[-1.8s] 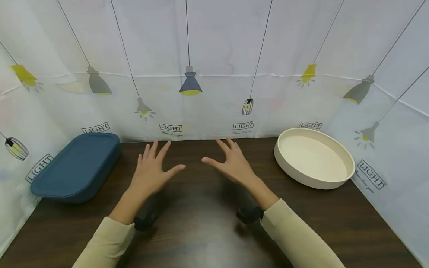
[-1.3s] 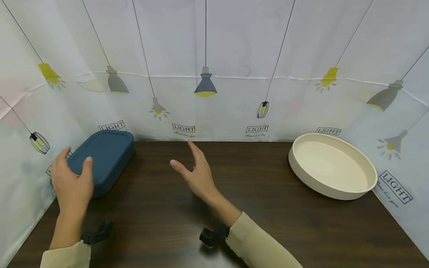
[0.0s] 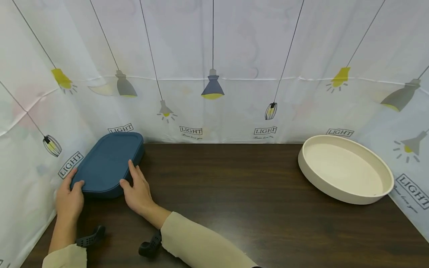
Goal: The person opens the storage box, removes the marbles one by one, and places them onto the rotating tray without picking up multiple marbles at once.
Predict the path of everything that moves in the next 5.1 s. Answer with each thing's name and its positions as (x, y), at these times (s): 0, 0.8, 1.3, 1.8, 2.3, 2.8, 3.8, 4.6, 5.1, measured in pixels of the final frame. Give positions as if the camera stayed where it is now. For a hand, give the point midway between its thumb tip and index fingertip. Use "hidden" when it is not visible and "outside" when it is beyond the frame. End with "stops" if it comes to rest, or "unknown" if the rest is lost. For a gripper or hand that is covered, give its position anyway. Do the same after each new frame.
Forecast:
blue storage box: (113, 179) (122, 180) (138, 180) (151, 182) (172, 181) (188, 181) (227, 179) (248, 178) (259, 172)
blue box lid: (109, 162) (119, 162) (135, 162) (149, 162) (169, 161) (185, 161) (218, 160) (232, 160) (236, 160)
left hand: (85, 172) (98, 171) (114, 170) (130, 170) (151, 169) (168, 169) (203, 170) (221, 169) (241, 180)
right hand: (133, 167) (143, 168) (158, 169) (174, 169) (194, 169) (211, 169) (244, 169) (261, 167) (257, 179)

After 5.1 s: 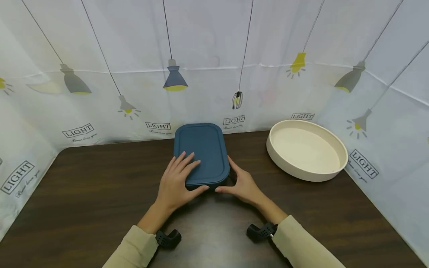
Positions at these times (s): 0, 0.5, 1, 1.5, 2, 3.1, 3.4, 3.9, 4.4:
blue box lid: (202, 153) (201, 152) (201, 152) (195, 138) (181, 132) (158, 140) (152, 148) (149, 155) (148, 159)
left hand: (210, 173) (208, 173) (208, 172) (198, 164) (178, 156) (154, 158) (148, 162) (141, 163) (137, 168)

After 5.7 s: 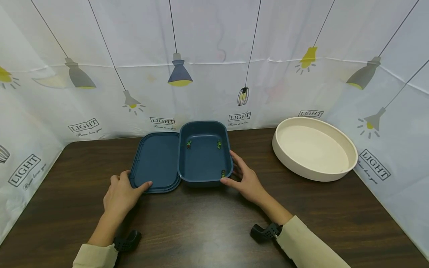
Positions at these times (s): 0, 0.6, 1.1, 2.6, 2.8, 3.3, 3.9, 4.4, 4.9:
round cream rotating tray: (315, 148) (315, 148) (315, 148) (315, 149) (315, 149) (315, 148) (302, 151) (287, 154) (278, 155)
left hand: (146, 176) (157, 166) (182, 153) (185, 155) (186, 154) (192, 158) (185, 156) (179, 153) (178, 154)
right hand: (231, 164) (248, 155) (316, 139) (354, 160) (354, 160) (354, 160) (343, 158) (329, 156) (320, 155)

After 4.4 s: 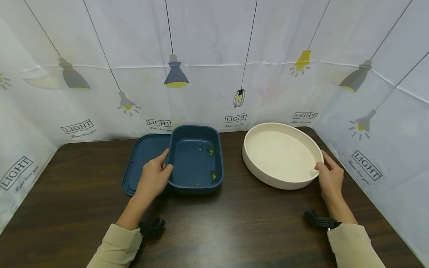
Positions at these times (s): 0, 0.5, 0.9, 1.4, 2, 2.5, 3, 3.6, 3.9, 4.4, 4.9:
round cream rotating tray: (282, 155) (273, 156) stops
greenish glass marble: hidden hidden hidden hidden hidden hidden hidden hidden hidden (213, 150) (225, 135)
left hand: (175, 155) (174, 156) (176, 156) (179, 159) (177, 159) (189, 143) (209, 140) (220, 151) (220, 153) (220, 148) (231, 136)
right hand: (323, 157) (315, 156) stops

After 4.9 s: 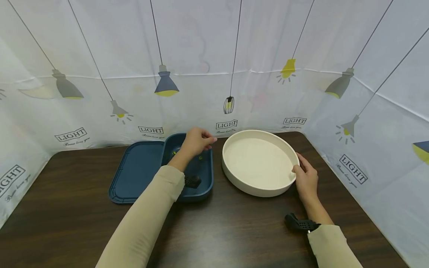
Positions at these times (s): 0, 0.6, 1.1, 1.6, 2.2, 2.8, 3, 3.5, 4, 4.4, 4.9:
greenish glass marble: (215, 140) (237, 147) (255, 156) (256, 161) stops
yellow glass marble: (200, 158) (200, 158) (200, 158) (200, 158) (200, 158) (200, 158) (200, 158) (205, 160) (205, 159) (209, 147) (229, 143)
left hand: (221, 141) (242, 145) (258, 156) (260, 161) (252, 147) (213, 150) (211, 155) (211, 160) (211, 158) (216, 146) (235, 142)

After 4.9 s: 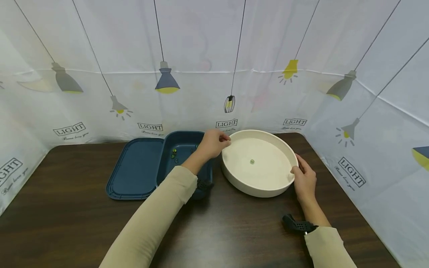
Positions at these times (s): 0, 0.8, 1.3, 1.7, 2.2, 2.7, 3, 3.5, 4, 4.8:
yellow glass marble: (229, 142) (254, 153) (254, 155) (255, 156) (262, 164) stops
dark glass marble: hidden (204, 159) (204, 159) (204, 159) (204, 159) (205, 158) (205, 157) (205, 156) (205, 155) (226, 142)
left hand: (235, 142) (259, 152) (257, 155) (257, 156) (257, 152) (226, 139) (215, 143) (212, 153) (211, 154) (232, 141)

